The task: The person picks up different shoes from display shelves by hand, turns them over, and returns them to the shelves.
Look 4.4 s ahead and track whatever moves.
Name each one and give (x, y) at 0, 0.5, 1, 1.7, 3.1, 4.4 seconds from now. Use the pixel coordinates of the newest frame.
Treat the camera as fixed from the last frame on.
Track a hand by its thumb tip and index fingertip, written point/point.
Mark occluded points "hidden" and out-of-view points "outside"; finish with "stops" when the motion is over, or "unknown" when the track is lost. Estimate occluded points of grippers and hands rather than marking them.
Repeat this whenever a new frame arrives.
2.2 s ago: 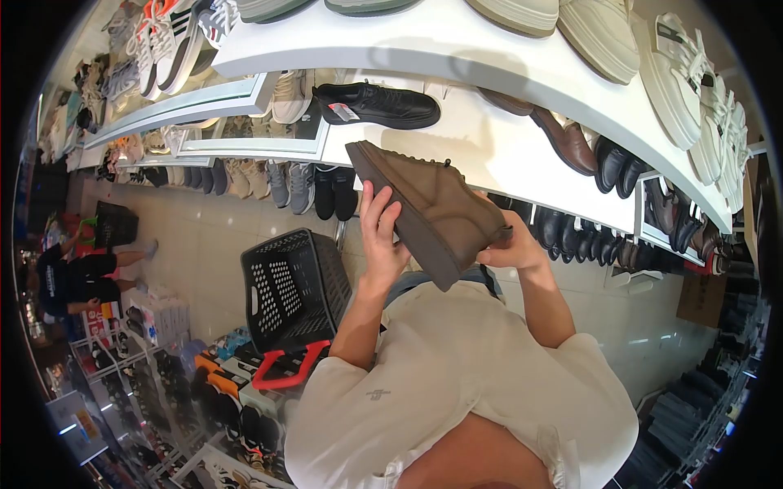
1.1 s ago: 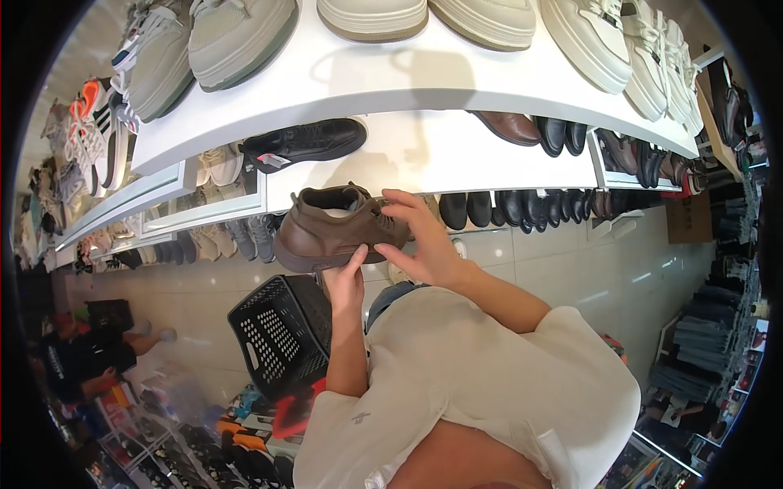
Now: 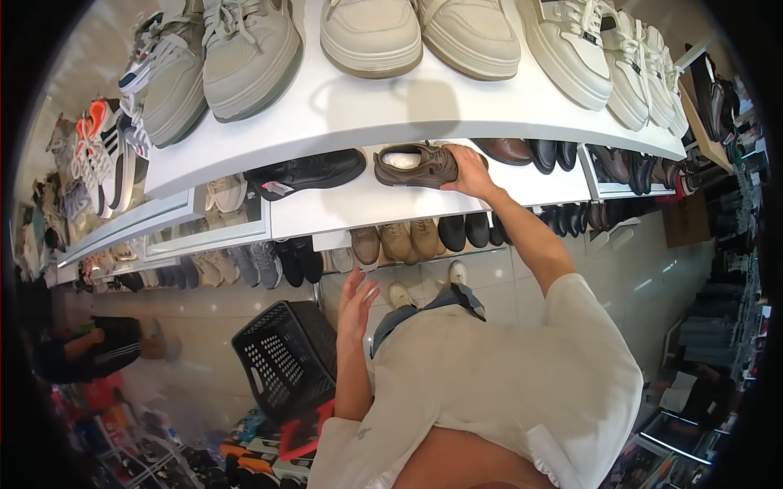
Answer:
reddish-brown loafer: (505, 152) (505, 152) (505, 152) (533, 170) (563, 205) (547, 186)
left hand: (367, 283)/(359, 268) (381, 287)/(382, 283) (394, 263)/(394, 263) (524, 202)/(508, 203) (550, 179)/(539, 184) (520, 180)/(512, 192)
right hand: (444, 187)/(447, 146) (449, 190)/(460, 152) (503, 188)/(524, 164) (532, 192)/(548, 168) (584, 229)/(570, 204) (576, 199)/(562, 195)

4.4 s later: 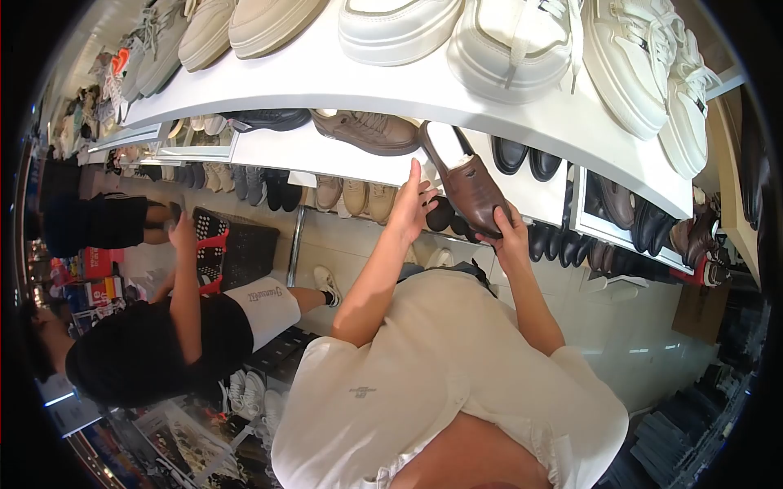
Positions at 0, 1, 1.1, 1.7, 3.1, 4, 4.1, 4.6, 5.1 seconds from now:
reddish-brown loafer: (466, 181) (457, 121) stops
black leather loafer: hidden hidden hidden hidden (666, 222) (666, 222) (666, 222) (666, 226) (682, 276)
left hand: (415, 162)/(429, 176) (336, 316)/(343, 319) (325, 312)/(330, 316) (296, 289)/(299, 293) (539, 355)/(536, 352) (640, 276)/(634, 275) (639, 271)/(633, 270) (644, 283)/(640, 282) (678, 276)/(673, 265)
right hand: (498, 208)/(493, 199) (470, 139)/(469, 147) (470, 140)/(470, 153) (451, 265)/(449, 272) (521, 388)/(516, 386) (656, 280)/(658, 280) (660, 261)/(668, 259) (662, 231)/(672, 222) (683, 293)/(680, 273)

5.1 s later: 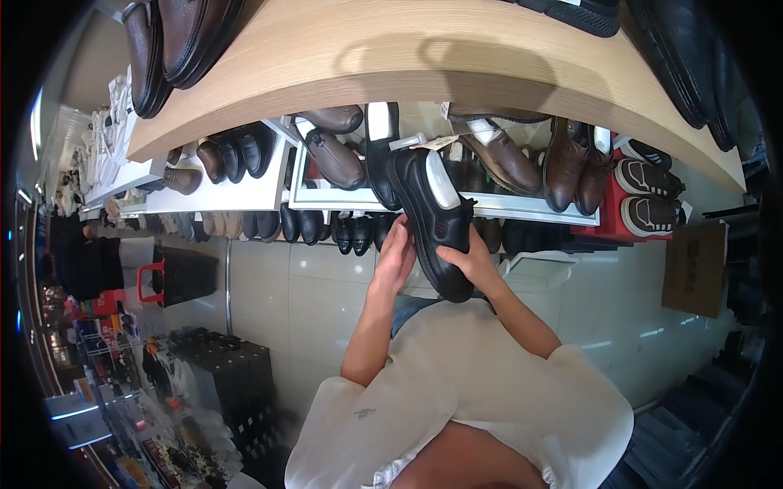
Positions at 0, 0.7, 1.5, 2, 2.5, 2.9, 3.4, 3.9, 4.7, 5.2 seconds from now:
black leather loafer: (434, 222) (389, 253) (394, 232) (400, 234) (395, 236) (398, 238) (410, 227) (409, 229) (430, 157) (426, 156)
left hand: (400, 224)/(416, 210) (355, 251)/(393, 193) (349, 217)/(382, 199) (365, 221)/(395, 206) (392, 221)/(387, 204) (391, 221)/(390, 206) (365, 229)/(380, 210) (400, 222)/(398, 203) (395, 270)/(400, 266) (418, 269)/(423, 267)
right hand: (440, 251)/(454, 220) (424, 293)/(419, 251) (430, 290)/(454, 224) (462, 269)/(437, 245) (457, 258)/(427, 269) (459, 256)/(431, 267) (449, 267)/(450, 237) (459, 273)/(469, 241) (438, 188)/(437, 186) (446, 210)/(457, 204)

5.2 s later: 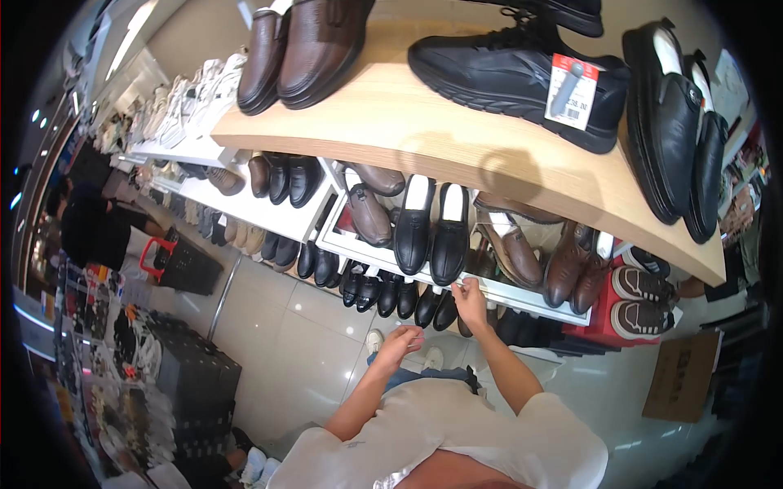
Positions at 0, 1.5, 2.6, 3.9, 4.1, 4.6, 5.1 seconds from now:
pair of dark brown slip-on shoes: (300, 51) (314, 40) (309, 43) (243, 316) (247, 315) (269, 319) (252, 323)
left hand: (416, 328)/(420, 328) (267, 342)/(275, 341) (281, 339)/(289, 339) (186, 351)/(211, 298) (190, 351)/(215, 297) (204, 364)/(230, 310) (190, 376)/(208, 306)
right hand: (453, 285)/(464, 282) (248, 26)/(277, 8) (239, 27)/(280, 15) (178, 367)/(181, 350) (177, 342)/(179, 335) (196, 310)/(209, 255) (219, 345)/(225, 255)

